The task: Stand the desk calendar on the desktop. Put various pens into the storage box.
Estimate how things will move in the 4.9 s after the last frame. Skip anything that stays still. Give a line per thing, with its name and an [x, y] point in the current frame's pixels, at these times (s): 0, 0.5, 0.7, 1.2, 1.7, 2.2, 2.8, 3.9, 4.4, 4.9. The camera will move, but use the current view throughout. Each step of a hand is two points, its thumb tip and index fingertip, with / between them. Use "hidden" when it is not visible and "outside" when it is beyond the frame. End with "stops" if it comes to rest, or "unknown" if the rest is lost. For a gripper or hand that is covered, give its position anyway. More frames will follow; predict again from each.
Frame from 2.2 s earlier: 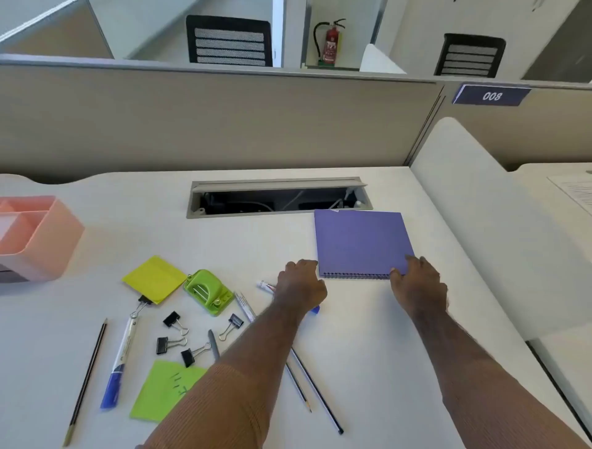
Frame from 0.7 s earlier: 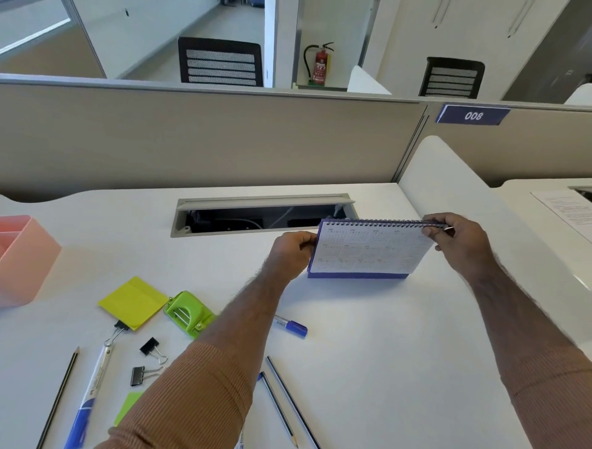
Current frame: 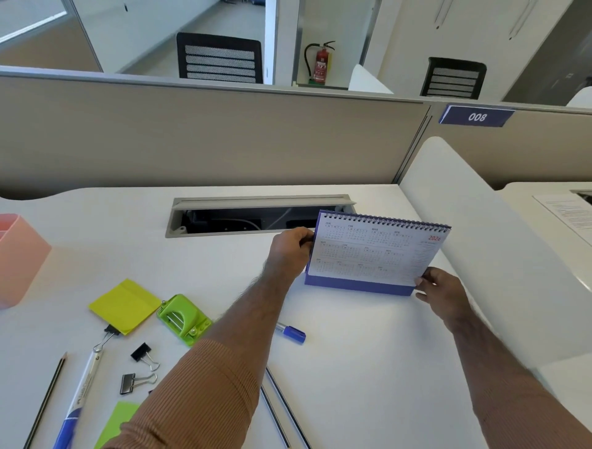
white marker with blue cap: hidden hidden hidden hidden outside outside outside [27, 439] outside outside
left hand: [311, 240]/[317, 243] [314, 242]/[318, 243] [314, 244]/[318, 244] [307, 246]/[314, 238] [276, 275]/[269, 250] [214, 353]/[198, 307] outside/[107, 412] outside outside outside
right hand: [419, 281]/[414, 275] [420, 297]/[415, 289] [420, 300]/[417, 291] [421, 300]/[424, 289] [415, 320]/[436, 300] [359, 378]/[385, 344] outside/[235, 448] [55, 427]/[57, 428] [133, 432]/[104, 418] [196, 429]/[159, 405]

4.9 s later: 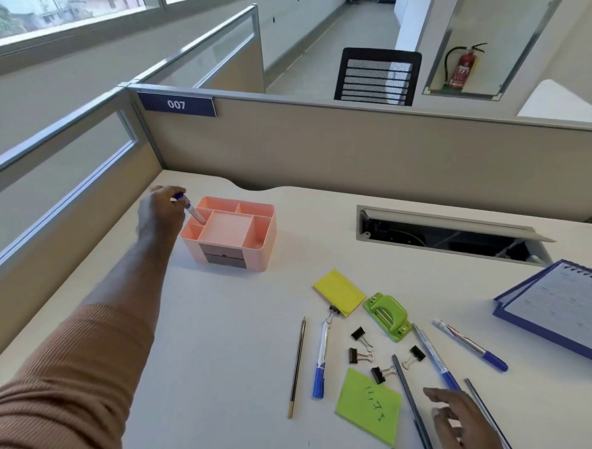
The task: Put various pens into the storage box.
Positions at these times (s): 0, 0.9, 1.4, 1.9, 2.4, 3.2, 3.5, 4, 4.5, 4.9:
white marker with blue cap: [189, 207] [202, 217] stops
white marker with blue cap: [437, 358] [437, 358] [436, 361] [404, 346] [279, 279] [183, 203] [189, 211] [191, 217] stops
white marker with blue cap: [472, 344] [472, 344] [472, 344] [472, 344] [472, 344] [472, 344] [472, 344] [472, 344] [473, 329] [461, 332]
left hand: [181, 199]/[182, 191] [187, 213]/[188, 200] [318, 350]/[331, 334] [414, 381]/[412, 362] [268, 294]/[264, 286] [179, 198]/[174, 187] [180, 206]/[183, 199] [179, 216]/[189, 211] [170, 217]/[175, 196] [190, 248]/[198, 224]
right hand: [431, 415]/[420, 386] [461, 407]/[467, 389] [462, 395]/[461, 397] [422, 397]/[413, 402] [446, 390]/[439, 379] [445, 385]/[436, 375] [446, 386]/[438, 376] [450, 384]/[440, 372] [492, 370]/[497, 350] [488, 337]/[489, 339]

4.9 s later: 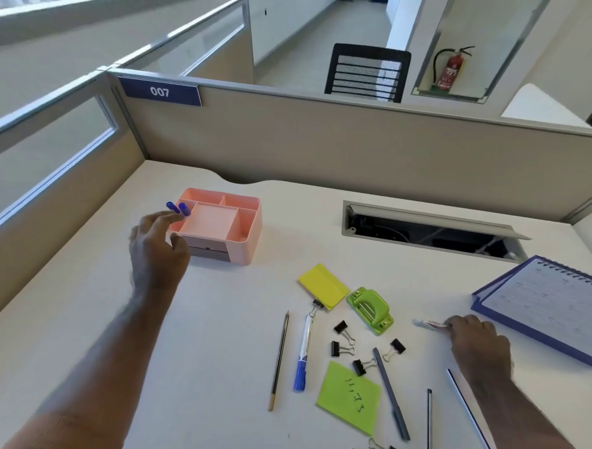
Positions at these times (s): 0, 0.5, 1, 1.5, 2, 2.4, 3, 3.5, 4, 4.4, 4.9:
white marker with blue cap: [438, 325] [342, 302] [198, 227] [162, 189] [177, 202] [173, 205] stops
white marker with blue cap: [303, 352] [303, 352] [303, 352] [303, 352] [303, 352] [303, 352] [300, 346] [298, 329] [265, 294] [123, 170] [173, 189]
left hand: [168, 239]/[177, 215] [292, 305]/[297, 288] [173, 224]/[177, 214] [144, 177]/[147, 168] [170, 196]/[175, 189] [159, 199]/[169, 184] [246, 300]/[265, 286] [289, 348]/[296, 346] [245, 319]/[249, 312] [126, 169]/[111, 165] [167, 181]/[168, 170]
right hand: [463, 329]/[465, 332] [335, 302]/[339, 297] [377, 338]/[375, 323] [424, 351]/[418, 338] [417, 357]/[409, 345] [402, 359]/[392, 346] [288, 372]/[303, 356] [291, 354]/[293, 347] [313, 353]/[307, 346] [388, 361]/[380, 353] [397, 362]/[390, 355]

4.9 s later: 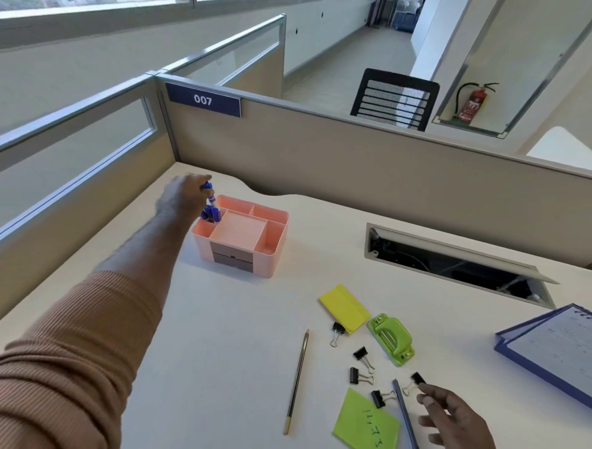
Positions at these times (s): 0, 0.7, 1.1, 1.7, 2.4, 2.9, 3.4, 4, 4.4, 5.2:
white marker with blue cap: [210, 196] [214, 203] stops
black and gold pencil: [297, 381] [297, 381] [297, 381] [280, 369] [179, 215] [202, 223] [206, 227] [211, 233] stops
long blue and silver pencil: [488, 444] [488, 444] [488, 444] [488, 444] [488, 444] [488, 444] [482, 444] [489, 441] [452, 403] [209, 215]
left hand: [206, 188]/[207, 177] [216, 194]/[214, 182] [261, 288]/[270, 281] [278, 335]/[280, 335] [172, 204]/[167, 198] [201, 222]/[197, 216] [205, 228]/[197, 217] [245, 282]/[247, 274] [376, 392]/[386, 381] [150, 228]/[158, 222]
right hand: [425, 401]/[418, 392] [400, 408]/[392, 395] [277, 399]/[301, 408] [288, 397]/[302, 406] [397, 429]/[388, 398] [451, 446]/[444, 425] outside [476, 413]/[475, 399] [440, 388]/[445, 388] [488, 419]/[482, 409]

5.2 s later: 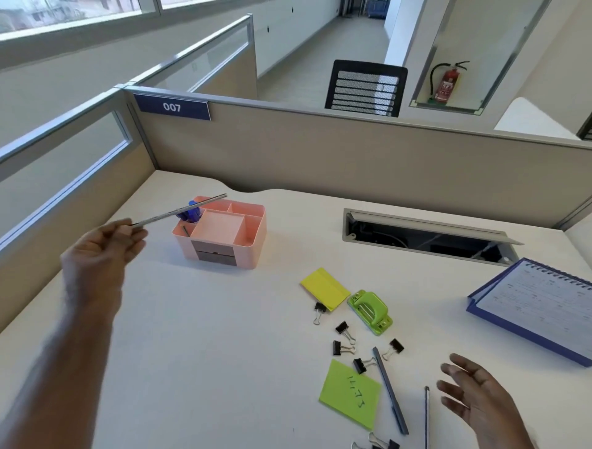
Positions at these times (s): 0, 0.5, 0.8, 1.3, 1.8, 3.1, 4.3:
long blue and silver pencil: [178, 211] [140, 219] [155, 230] [177, 224] [173, 231] stops
short blue and silver pencil: [427, 418] [427, 418] [427, 418] [427, 418] [427, 418] [386, 360] [175, 228]
left hand: [125, 229]/[132, 223] [90, 224]/[89, 229] [121, 228]/[114, 226] [170, 218]/[168, 212] [149, 220]/[157, 201] [362, 368]/[370, 362] [165, 224]/[170, 223]
right hand: [443, 363]/[444, 358] [439, 356]/[440, 351] [452, 367]/[450, 358] [450, 369]/[446, 359] [419, 403]/[426, 392] [396, 355]/[397, 348] [439, 407]/[438, 386]

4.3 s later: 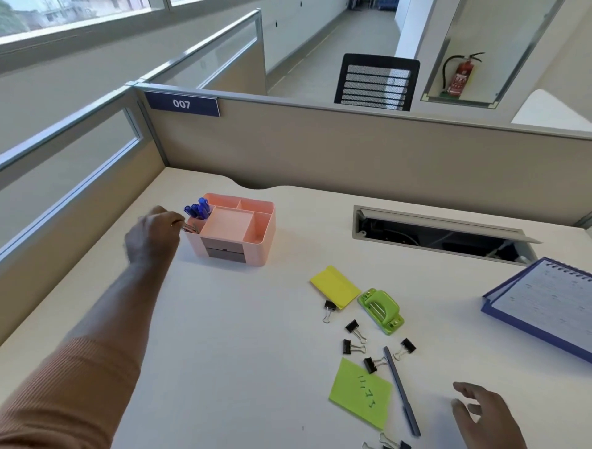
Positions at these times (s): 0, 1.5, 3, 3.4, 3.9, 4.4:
gray pen: [402, 391] [402, 388] [260, 255] [210, 179] hidden hidden
left hand: [176, 221]/[181, 220] [212, 312]/[218, 303] [244, 263]/[245, 258] [199, 168]/[196, 162] unknown
right hand: [454, 410]/[453, 388] [406, 408]/[402, 393] [427, 405]/[425, 393] [447, 415]/[444, 404] unknown

